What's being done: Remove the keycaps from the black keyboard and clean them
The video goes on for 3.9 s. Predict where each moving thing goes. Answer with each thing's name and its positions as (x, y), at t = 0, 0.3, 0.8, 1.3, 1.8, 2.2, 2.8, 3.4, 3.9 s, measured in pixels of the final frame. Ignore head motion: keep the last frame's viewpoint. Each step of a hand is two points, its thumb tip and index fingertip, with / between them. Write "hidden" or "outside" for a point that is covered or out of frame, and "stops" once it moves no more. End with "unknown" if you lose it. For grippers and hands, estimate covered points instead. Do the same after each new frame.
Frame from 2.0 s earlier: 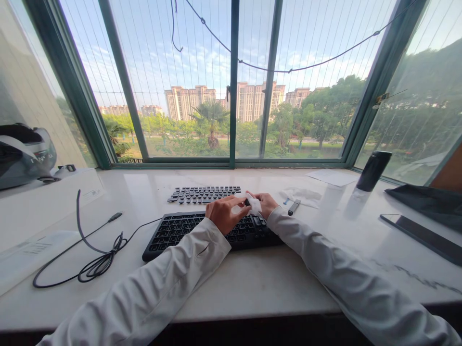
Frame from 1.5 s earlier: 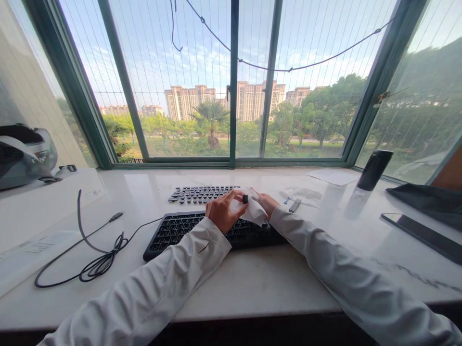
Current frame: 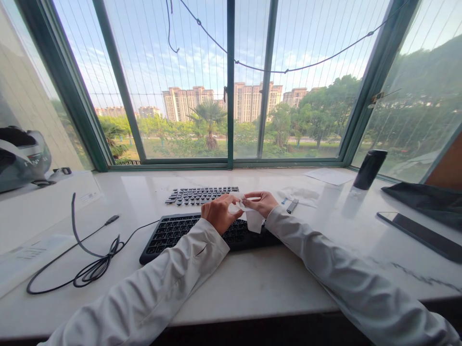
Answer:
white cleaning wipe: (253, 217) (254, 217) (254, 215) (253, 210) (250, 220) (254, 221) (266, 199) stops
black keycap: hidden hidden (237, 201) (238, 200) (240, 203) (241, 206) (241, 209) (241, 211) (243, 218)
left hand: (243, 209)/(239, 203) (242, 210)/(240, 201) (240, 206)/(237, 201) (241, 204)/(239, 196) (242, 208)/(240, 205) (245, 209)/(239, 203) (240, 208)/(237, 208) (241, 210)/(240, 210) (242, 222)/(242, 217)
right hand: (241, 201)/(241, 198) (242, 201)/(242, 197) (242, 198)/(242, 195) (245, 192)/(244, 194) (240, 206)/(236, 202) (245, 206)/(238, 202) (267, 192)/(270, 181) (244, 215)/(243, 208) (244, 221)/(243, 218)

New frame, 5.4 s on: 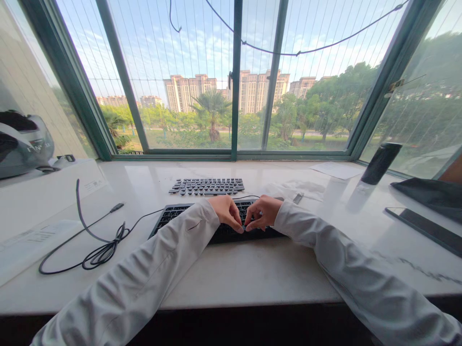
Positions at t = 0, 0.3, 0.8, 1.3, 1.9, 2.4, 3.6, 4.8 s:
left hand: (245, 232)/(240, 226) (246, 230)/(240, 226) (243, 228)/(240, 224) (244, 230)/(240, 224) (242, 231)/(241, 225) (242, 231)/(241, 226) (226, 195)/(220, 196) (226, 192)/(222, 193)
right hand: (247, 230)/(246, 226) (247, 230)/(246, 226) (246, 228)/(245, 224) (247, 230)/(247, 226) (247, 230)/(248, 229) (247, 230)/(248, 229) (246, 197)/(248, 197) (236, 193)/(238, 192)

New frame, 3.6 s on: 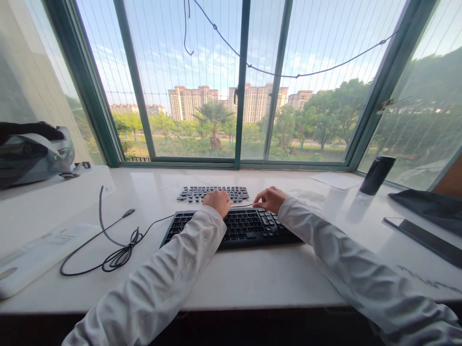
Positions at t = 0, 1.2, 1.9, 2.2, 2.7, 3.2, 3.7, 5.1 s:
white cleaning wipe: (283, 198) (283, 198) (283, 198) (283, 198) (283, 198) (287, 191) (273, 201) (266, 209)
left hand: (234, 202)/(227, 204) (233, 199)/(229, 201) (235, 198)/(230, 200) (243, 202)/(243, 192) (247, 203)/(247, 197) (252, 201)/(249, 196) (253, 201)/(252, 194) (257, 199)/(252, 196)
right hand: (253, 205)/(254, 205) (242, 201)/(243, 199) (244, 199)/(246, 200) (246, 196)/(247, 196) (269, 185)/(272, 187) (276, 189)/(278, 191) (259, 198)/(255, 191) (256, 197)/(250, 200)

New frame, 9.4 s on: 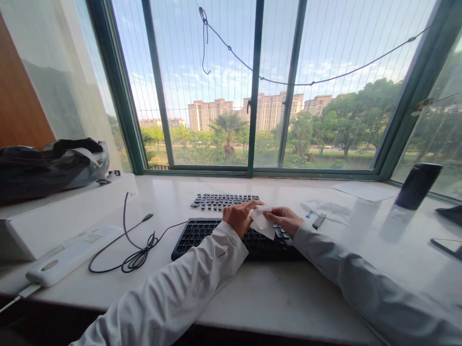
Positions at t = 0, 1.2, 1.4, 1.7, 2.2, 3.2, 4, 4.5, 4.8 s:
white cleaning wipe: (262, 221) (265, 213) (264, 218) (266, 221) (277, 211) (301, 197) (292, 211) stops
black keycap: hidden hidden hidden hidden (262, 203) (260, 205) (254, 234) (253, 246) (253, 248)
left hand: (261, 210)/(262, 205) (261, 210)/(259, 204) (262, 213)/(262, 210) (262, 214)/(262, 212) (267, 207)/(260, 202) (259, 207)/(263, 201) (254, 238)/(254, 232) (253, 250)/(252, 244) (254, 251)/(253, 243)
right hand: (262, 213)/(256, 216) (267, 207)/(263, 208) (264, 211)/(261, 209) (264, 214)/(261, 213) (270, 204)/(267, 206) (300, 196)/(306, 190) (255, 237)/(255, 233) (256, 250)/(255, 246) (257, 250)/(255, 245)

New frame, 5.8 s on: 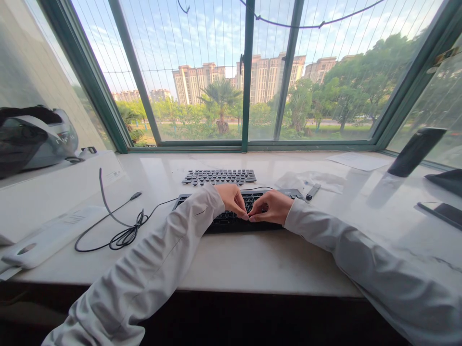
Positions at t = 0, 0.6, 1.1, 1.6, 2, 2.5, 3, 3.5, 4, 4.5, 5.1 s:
white cleaning wipe: (287, 182) (287, 182) (287, 182) (287, 182) (287, 182) (287, 182) (287, 182) (287, 182) (290, 181) (293, 180) (266, 176)
black keycap: hidden hidden hidden hidden hidden hidden hidden (247, 183) (250, 183) (245, 175) (255, 174)
left hand: (250, 219)/(247, 215) (249, 223)/(246, 215) (249, 224)/(245, 216) (244, 197)/(240, 194) (235, 183)/(229, 183) (231, 184)/(226, 183) (235, 181)/(231, 181) (245, 186)/(245, 178) (255, 186)/(254, 181) (248, 177)/(248, 170) (261, 174)/(256, 169)
right hand: (251, 221)/(250, 218) (251, 221)/(251, 220) (251, 221)/(250, 220) (247, 218)/(247, 219) (265, 188)/(265, 189) (250, 186)/(251, 186) (244, 183)/(248, 186) (250, 181)/(252, 183) (252, 182)/(253, 185) (296, 178)/(300, 178) (262, 175)/(263, 176)

